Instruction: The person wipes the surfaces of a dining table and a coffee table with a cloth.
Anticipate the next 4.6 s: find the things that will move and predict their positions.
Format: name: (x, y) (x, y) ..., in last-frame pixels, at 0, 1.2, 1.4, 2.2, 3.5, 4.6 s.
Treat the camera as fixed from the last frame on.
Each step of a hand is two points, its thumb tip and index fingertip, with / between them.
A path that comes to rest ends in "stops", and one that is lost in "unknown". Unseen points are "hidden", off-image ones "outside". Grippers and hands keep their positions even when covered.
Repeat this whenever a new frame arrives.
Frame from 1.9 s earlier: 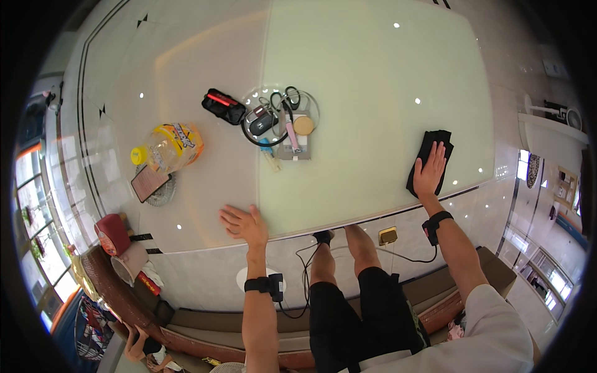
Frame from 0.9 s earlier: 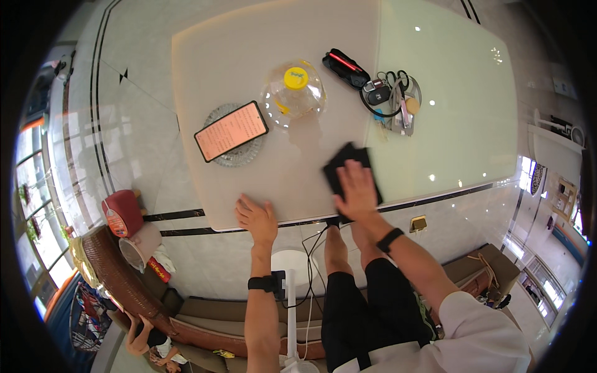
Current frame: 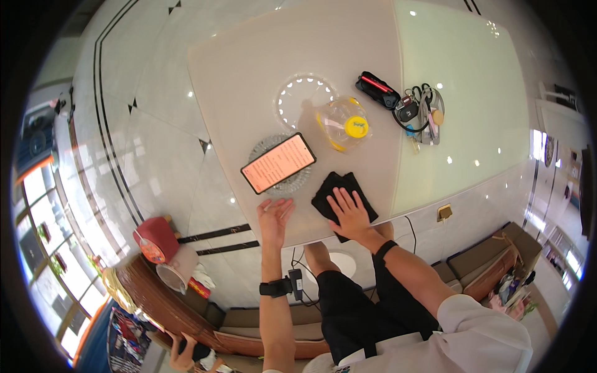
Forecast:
black cloth: (343, 202) (397, 194) (383, 198) (317, 206) (304, 202) (278, 228)
round glass ashtray: (280, 165) (282, 144) (286, 134) (292, 135) (298, 75) (315, 73)
smartphone with lit screen: (278, 163) (282, 141) (287, 132) (295, 134) (298, 69) (315, 68)
left hand: (276, 205)/(267, 197) (245, 165)/(250, 138) (245, 148)/(252, 123) (288, 101)/(301, 96) (289, 54)/(302, 49) (305, 53)/(312, 52)
right hand: (331, 219)/(329, 194) (384, 188)/(406, 177) (373, 188)/(397, 182) (301, 196)/(330, 190) (300, 186)/(326, 198) (286, 216)/(303, 234)

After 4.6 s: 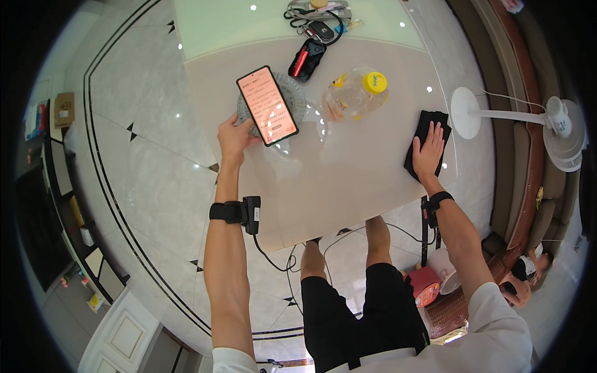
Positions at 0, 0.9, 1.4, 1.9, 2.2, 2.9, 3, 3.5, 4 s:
black cloth: (428, 145) (318, 178) (433, 140) (264, 195) (347, 168) (385, 169) (341, 174) (301, 186) (347, 203)
left hand: (250, 119)/(248, 114) (244, 193)/(241, 190) (231, 195)/(242, 188) (219, 193)/(251, 187) (228, 184)/(246, 181) (229, 185)/(252, 181) (229, 186)/(254, 183) (208, 145)/(213, 148) (227, 132)/(222, 140)
right hand: (416, 136)/(433, 119) (306, 195)/(302, 166) (421, 131)/(436, 116) (252, 213)/(248, 185) (334, 182)/(337, 152) (370, 165)/(391, 148) (324, 178)/(342, 154) (283, 195)/(297, 169) (337, 195)/(362, 187)

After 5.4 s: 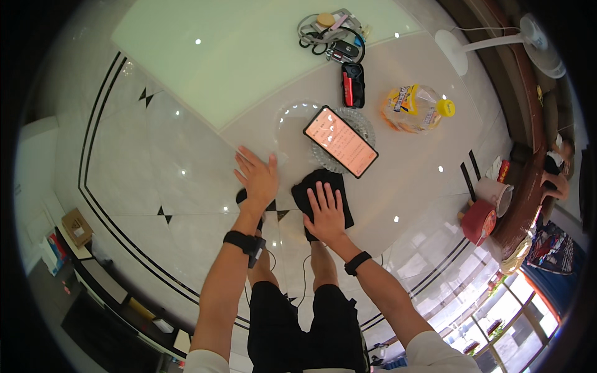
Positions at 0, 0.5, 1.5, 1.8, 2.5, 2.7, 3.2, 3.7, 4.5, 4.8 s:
black cloth: (323, 201) (277, 109) (249, 117) (296, 97) (279, 113) (242, 81) (239, 86) (188, 30) (262, 122) (202, 53)
left hand: (272, 156)/(239, 148) (202, 95)/(181, 80) (198, 93)/(182, 75) (200, 95)/(184, 78) (155, 43)/(147, 33) (157, 45)/(148, 35) (156, 48)/(149, 37) (135, 40)/(134, 34) (134, 29)/(127, 32) (131, 29)/(129, 33)
right hand: (305, 214)/(308, 188) (255, 110)/(278, 86) (229, 124)/(247, 96) (277, 89)/(308, 75) (271, 101)/(302, 98) (230, 76)/(257, 64) (225, 87)/(249, 70) (178, 33)/(198, 17) (263, 108)/(289, 107) (193, 50)/(214, 39)

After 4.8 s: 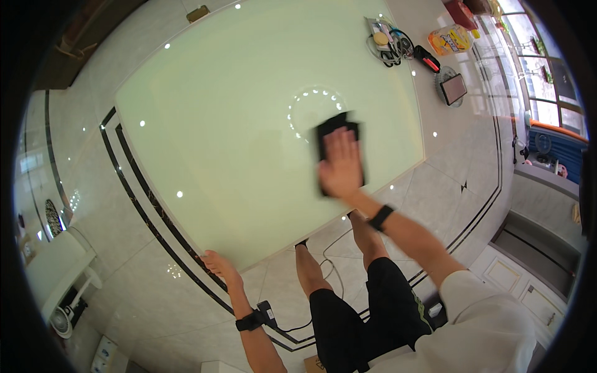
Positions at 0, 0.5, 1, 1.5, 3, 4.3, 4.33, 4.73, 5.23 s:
black cloth: (340, 153) (281, 229) (443, 129) (428, 140) (462, 103) (429, 21) (428, 20) (390, 4) (433, 48)
clear plastic bottle with yellow cap: (451, 40) (451, 40) (451, 40) (451, 40) (451, 40) (451, 40) (451, 40) (451, 40) (490, 52)
left hand: (204, 251)/(200, 256) (243, 235)/(214, 244) (353, 171)/(333, 159) (406, 152)/(393, 137) (453, 123)/(444, 127) (471, 52)/(475, 71) (468, 49)/(473, 69) (454, 44)/(448, 52) (491, 49)/(491, 67)
right hand: (323, 164)/(328, 137) (275, 256)/(258, 232) (432, 135)/(438, 114) (423, 158)/(422, 133) (464, 115)/(455, 101) (426, 27)/(417, 14) (425, 26)/(415, 13) (392, 15)/(380, 6) (437, 51)/(433, 59)

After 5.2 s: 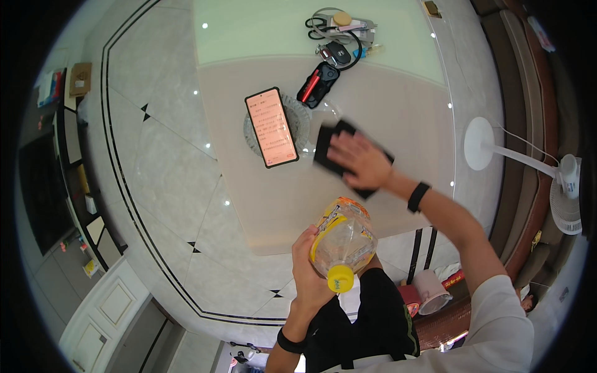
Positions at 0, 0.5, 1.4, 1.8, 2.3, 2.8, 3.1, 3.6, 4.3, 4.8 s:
black cloth: (352, 159) (343, 172) (426, 177) (431, 177) (359, 192) (278, 203) (351, 214) (274, 231) (243, 178) (219, 63)
clear plastic bottle with yellow cap: (343, 241) (329, 230) (380, 125) (382, 117) stops
left hand: (353, 266)/(312, 232) (344, 256)/(297, 224) (385, 147)/(350, 113) (374, 145)/(346, 111) (273, 227)/(279, 225) (223, 221)/(220, 210) (251, 223)/(242, 209) (232, 223)/(245, 219) (177, 207)/(183, 209) (158, 130)/(164, 131)
right hand: (347, 171)/(332, 146) (336, 192)/(320, 172) (414, 189)/(416, 163) (420, 182)/(431, 158) (341, 194)/(354, 171) (269, 213)/(267, 188) (333, 210)/(355, 194) (262, 240)/(264, 219) (232, 185)/(239, 160) (207, 75)/(216, 46)

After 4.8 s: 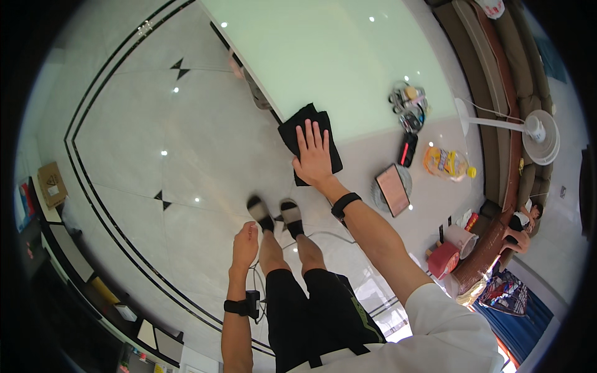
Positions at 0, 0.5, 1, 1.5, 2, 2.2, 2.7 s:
black cloth: (310, 144) (246, 47) (278, 54) (322, 49) (220, 15) (313, 74) outside
left hand: (253, 226)/(254, 223) (201, 93)/(200, 90) outside outside outside/(179, 8) outside/(175, 14) outside
right hand: (296, 157)/(299, 125) (228, 59)/(236, 33) (261, 63)/(277, 38) (308, 43)/(336, 40) (205, 25)/(221, 3) (305, 72)/(328, 62) outside

